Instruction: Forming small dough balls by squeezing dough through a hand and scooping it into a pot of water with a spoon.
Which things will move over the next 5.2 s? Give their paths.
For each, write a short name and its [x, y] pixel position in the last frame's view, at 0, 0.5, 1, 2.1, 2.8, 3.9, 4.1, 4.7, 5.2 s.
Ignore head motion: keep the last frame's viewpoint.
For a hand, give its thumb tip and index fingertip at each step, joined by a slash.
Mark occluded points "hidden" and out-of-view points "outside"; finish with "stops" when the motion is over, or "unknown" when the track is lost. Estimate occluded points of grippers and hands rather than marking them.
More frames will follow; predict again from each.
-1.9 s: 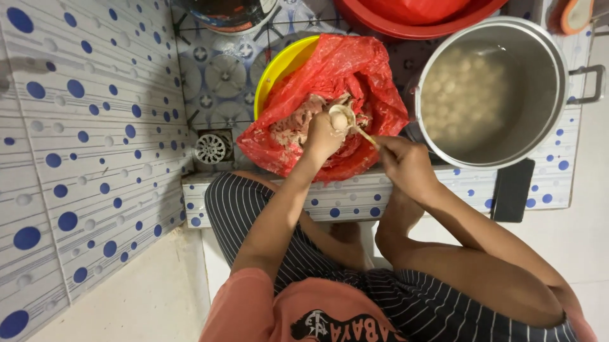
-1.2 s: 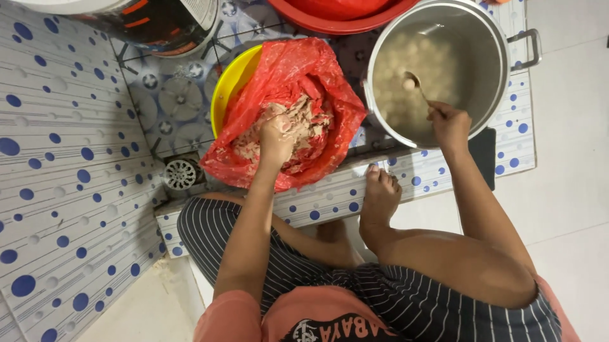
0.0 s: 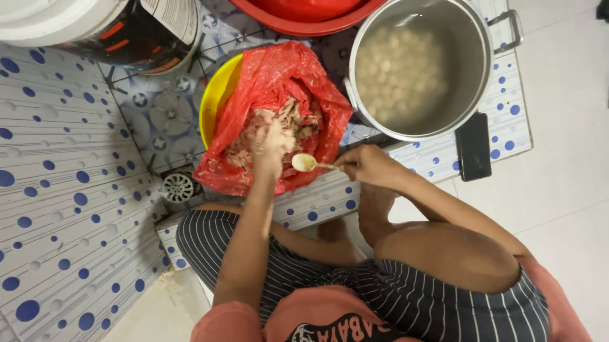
gold metal spoon: [321, 165] [317, 176] [323, 173] [318, 171] [323, 163] [352, 101] [336, 96] [299, 113] [321, 132]
lump of pale pink dough: [276, 133] [268, 134] [271, 134] [260, 138] [261, 137] [262, 134] [264, 131] [260, 136] [267, 133]
small dough ball: hidden hidden hidden [274, 136] [274, 139] [284, 119] [285, 117] [285, 121] [305, 124]
left hand: [277, 123]/[277, 129] [254, 127]/[251, 128] [259, 120]/[264, 122] [303, 135]/[290, 139] [296, 141]/[286, 136] [303, 126]/[292, 124] [292, 110]/[298, 110] [296, 115]/[293, 113] [312, 129]/[305, 123]
right hand: [341, 170]/[335, 167] [339, 179]/[331, 176] [343, 176]/[335, 173] [337, 176]/[327, 173] [344, 168]/[335, 164] [378, 118]/[369, 111] [364, 119]/[356, 108] [354, 142]/[325, 119] [349, 143]/[341, 138]

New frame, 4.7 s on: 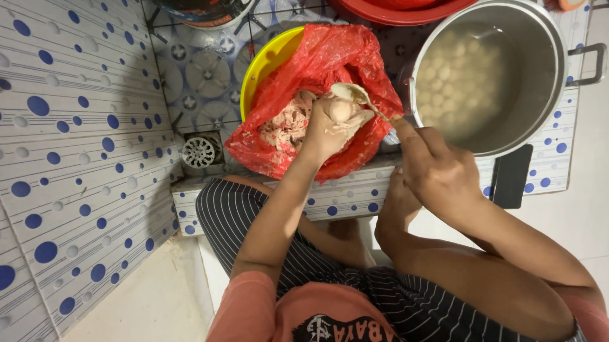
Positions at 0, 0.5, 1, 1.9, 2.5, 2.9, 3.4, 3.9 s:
gold metal spoon: [371, 106] [376, 130] [486, 88] [360, 137] [348, 133] [352, 135] [377, 114] [353, 141]
lump of pale pink dough: [309, 120] [309, 118] [323, 116] [324, 118] [320, 119] [325, 114] [323, 117] [314, 117]
small dough ball: [340, 110] [361, 118] [474, 84] hidden hidden hidden hidden hidden
left hand: [351, 107]/[351, 104] [358, 124]/[351, 116] [353, 119]/[343, 121] [340, 97]/[342, 96] [324, 90]/[329, 100] [305, 81]/[337, 105] [331, 83]/[337, 103] [317, 89]/[318, 102]
right hand: [423, 151]/[400, 120] [403, 148]/[396, 142] [490, 114]/[490, 106] [374, 153]/[369, 144] [371, 155]/[362, 143] [388, 157]/[378, 142] [397, 143]/[390, 133] [372, 159]/[366, 152]

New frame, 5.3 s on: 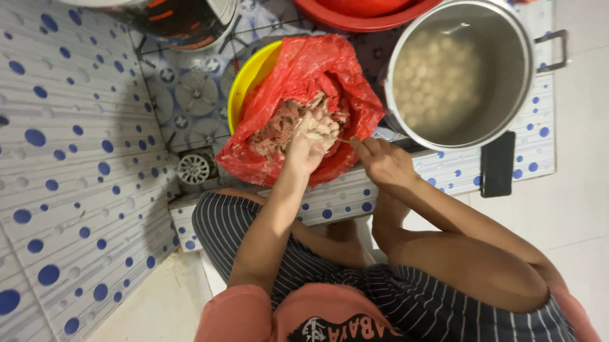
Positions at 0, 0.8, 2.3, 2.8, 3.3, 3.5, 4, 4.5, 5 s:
gold metal spoon: [341, 141] [412, 102] [472, 87] [434, 83] [396, 100] [391, 101] [358, 107] [330, 120] [338, 134]
lump of pale pink dough: [304, 125] [307, 128] [304, 131] [298, 126] [288, 126] [287, 130] [286, 130] [284, 135] [286, 130]
small dough ball: hidden hidden [297, 116] [295, 114] [308, 111] [303, 118] [306, 116] [308, 126] [321, 128]
left hand: [309, 108]/[320, 112] [317, 124]/[315, 121] [314, 124]/[306, 121] [318, 115]/[311, 104] [306, 106]/[317, 98] [331, 127]/[321, 118] [322, 119]/[320, 114] [313, 116]/[319, 116] [336, 128]/[325, 101]
right hand: [367, 148]/[357, 142] [434, 113]/[426, 107] [491, 111]/[485, 102] [443, 111]/[442, 102] [414, 124]/[411, 115] [411, 126]/[405, 117] [393, 132]/[383, 123] [376, 143]/[362, 137] [367, 149]/[356, 142]

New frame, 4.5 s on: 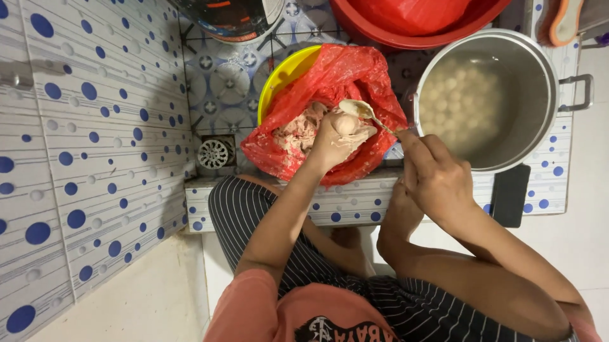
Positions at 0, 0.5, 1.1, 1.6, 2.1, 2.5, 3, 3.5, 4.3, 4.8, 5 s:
gold metal spoon: [373, 118] [371, 136] [463, 113] [382, 134] [378, 124] [391, 112] [407, 133] [427, 139] [420, 146] [410, 146] [413, 143]
lump of pale pink dough: [322, 129] [317, 129] [328, 126] [328, 126] [328, 122] [339, 132] [320, 128] [328, 128] [324, 130] [340, 129] [352, 131]
small dough ball: [345, 123] [356, 128] [449, 108] hidden hidden hidden hidden hidden hidden hidden hidden
left hand: [352, 116]/[358, 116] [365, 134]/[358, 108] [348, 134]/[345, 132] [361, 126]/[350, 120] [349, 94]/[352, 112] [350, 97]/[344, 103] [314, 134]/[306, 133] [323, 163]/[317, 140] [317, 147]/[317, 145] [327, 151]/[327, 136] [355, 132]/[355, 120]
right hand: [413, 145]/[401, 137] [397, 154]/[387, 146] [473, 132]/[472, 127] [406, 155]/[398, 145] [402, 147]/[396, 141] [425, 136]/[414, 127] [434, 158]/[428, 151] [453, 165]/[449, 156] [442, 171]/[437, 161] [433, 173]/[429, 163] [436, 169]/[434, 159]

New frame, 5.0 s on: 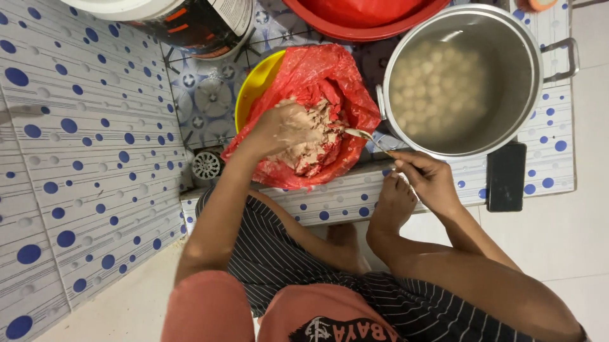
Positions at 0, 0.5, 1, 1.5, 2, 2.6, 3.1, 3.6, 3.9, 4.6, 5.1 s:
gold metal spoon: [369, 138] [474, 96] [425, 98] [430, 93] [443, 101] [423, 94] [398, 99] [379, 104] [362, 106] [315, 115] [330, 135]
lump of pale pink dough: [303, 133] [299, 131] [303, 131] [303, 134] [292, 131] [295, 128] [289, 131] stops
small dough ball: hidden hidden hidden hidden hidden hidden [301, 116] [302, 122] [306, 118] [306, 123] [316, 127]
left hand: [306, 134]/[304, 123] [304, 118]/[299, 109] [301, 120]/[303, 125] [313, 135]/[302, 132] [308, 118]/[308, 111] [318, 115]/[316, 108] [311, 121]/[310, 117] [323, 129]/[316, 116] [318, 125]/[309, 120] [329, 126]/[324, 123] [325, 133]/[324, 112]
right hand: [396, 161]/[391, 151] [485, 123]/[480, 115] [443, 116]/[439, 109] [449, 106]/[444, 101] [460, 120]/[456, 113] [439, 120]/[436, 112] [416, 125]/[414, 116] [402, 129]/[398, 121] [387, 132]/[383, 124] [356, 139]/[343, 133] [355, 150]/[350, 145]

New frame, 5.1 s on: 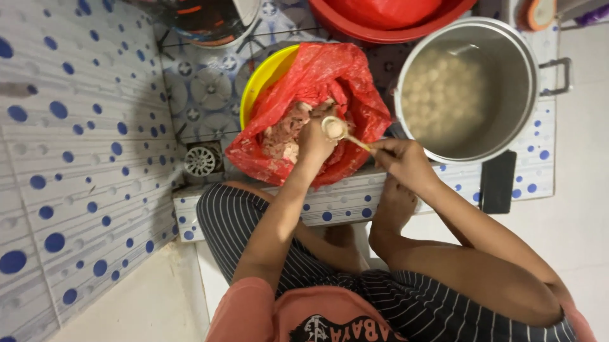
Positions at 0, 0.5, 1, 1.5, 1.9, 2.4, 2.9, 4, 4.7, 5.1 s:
gold metal spoon: [348, 137] [459, 106] [490, 88] [473, 96] [460, 99] [458, 98] [463, 100] [432, 116] [449, 109] [426, 93]
lump of pale pink dough: [300, 131] [307, 132] [306, 131] [308, 131] [306, 133] [308, 132] [310, 132] [313, 131] [311, 133] [315, 127]
small dough ball: [334, 128] [449, 93] hidden hidden hidden hidden hidden hidden hidden hidden
small dough ball: hidden hidden hidden hidden [300, 119] [316, 127] [315, 123] [303, 129] [304, 127] hidden
left hand: [335, 134]/[335, 113] [330, 124]/[324, 125] [308, 149]/[299, 130] [305, 111]/[304, 107] [322, 119]/[311, 115] [338, 134]/[329, 124] [331, 121]/[330, 116] [327, 135]/[315, 131] [322, 132]/[316, 131] [337, 136]/[329, 111]
right hand: [373, 153]/[368, 148] [469, 125]/[468, 118] [493, 113]/[492, 107] [477, 120]/[475, 113] [465, 123]/[463, 117] [463, 122]/[460, 117] [467, 122]/[465, 117] [447, 133]/[444, 127] [467, 128]/[462, 119] [444, 120]/[438, 124]

